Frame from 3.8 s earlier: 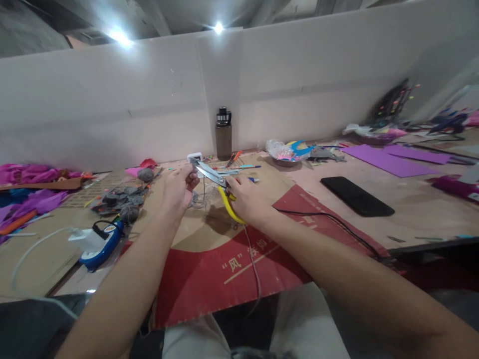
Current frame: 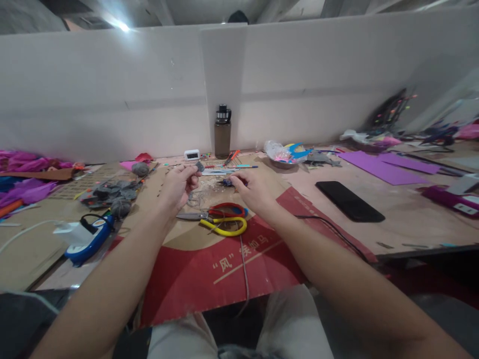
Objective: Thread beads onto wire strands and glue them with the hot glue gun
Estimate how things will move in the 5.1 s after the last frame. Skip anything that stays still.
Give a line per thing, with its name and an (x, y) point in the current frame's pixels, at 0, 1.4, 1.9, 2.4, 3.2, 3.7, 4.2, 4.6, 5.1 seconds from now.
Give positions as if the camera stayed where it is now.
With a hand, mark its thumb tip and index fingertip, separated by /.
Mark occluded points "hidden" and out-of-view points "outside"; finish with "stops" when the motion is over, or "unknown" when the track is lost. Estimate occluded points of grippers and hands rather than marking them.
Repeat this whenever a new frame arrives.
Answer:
yellow and red handled scissors: (213, 218) (213, 218) (209, 220) (211, 220) (236, 176) (229, 183) (225, 186) stops
small gray yarn ball with trailing strand: (199, 168) (194, 167) (205, 192) (201, 194) (200, 188) (198, 169) (191, 160) (195, 164) (199, 166)
left hand: (199, 169)/(196, 171) (194, 168)/(190, 170) (205, 195)/(205, 195) (206, 195)/(201, 195) (202, 191)/(200, 191) (197, 171)/(195, 173) (189, 164)/(188, 162) (192, 165)/(188, 167) (198, 169)/(193, 171)
right hand: (232, 176)/(228, 181) (228, 187)/(220, 183) (220, 222)/(211, 210) (228, 220)/(211, 204) (231, 189)/(224, 168) (229, 190)/(226, 178) (223, 192)/(224, 180) (224, 194)/(222, 184) (225, 195)/(222, 184)

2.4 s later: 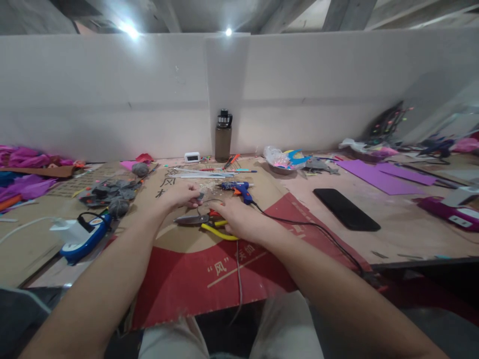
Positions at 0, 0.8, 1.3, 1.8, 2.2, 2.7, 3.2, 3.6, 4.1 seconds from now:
yellow and red handled scissors: (209, 223) (235, 181) (227, 187) (224, 190) stops
small gray yarn ball with trailing strand: (200, 196) (199, 190) (198, 172) (191, 163) (194, 166) (199, 169) stops
left hand: (205, 198)/(200, 197) (200, 193)/(199, 194) (197, 173)/(194, 176) (189, 166)/(188, 164) (192, 168)/(188, 170) (198, 172)/(192, 173) stops
right hand: (225, 224)/(209, 207) (229, 193)/(223, 171) (227, 194)/(225, 181) (221, 196)/(223, 184) (222, 197)/(221, 187) (224, 198)/(221, 187) (223, 198)/(222, 189) (223, 198)/(222, 189) (221, 197)/(222, 195)

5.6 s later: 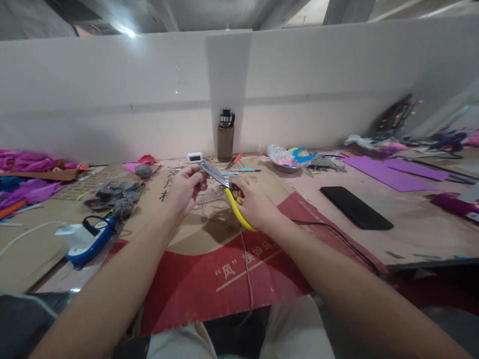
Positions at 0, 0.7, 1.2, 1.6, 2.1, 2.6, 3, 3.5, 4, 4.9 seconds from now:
right hand: (225, 196)/(227, 185) (229, 196)/(229, 184) (231, 196)/(232, 184) (231, 195)/(232, 184) (230, 194)/(232, 184) (231, 195)/(232, 184) (232, 195)/(231, 185) (236, 196)/(232, 186) (230, 190)/(230, 179) (237, 193)/(235, 185)

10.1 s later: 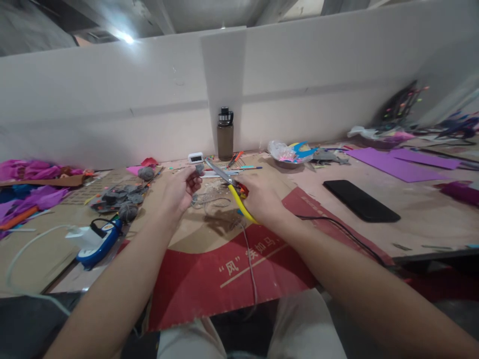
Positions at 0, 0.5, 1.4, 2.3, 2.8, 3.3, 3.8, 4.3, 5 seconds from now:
left hand: (195, 168)/(196, 169) (202, 168)/(202, 166) (205, 174)/(204, 169) (204, 176)/(204, 175) stops
right hand: (241, 192)/(233, 183) (230, 187)/(231, 182) (241, 192)/(235, 180) (240, 188)/(237, 177) stops

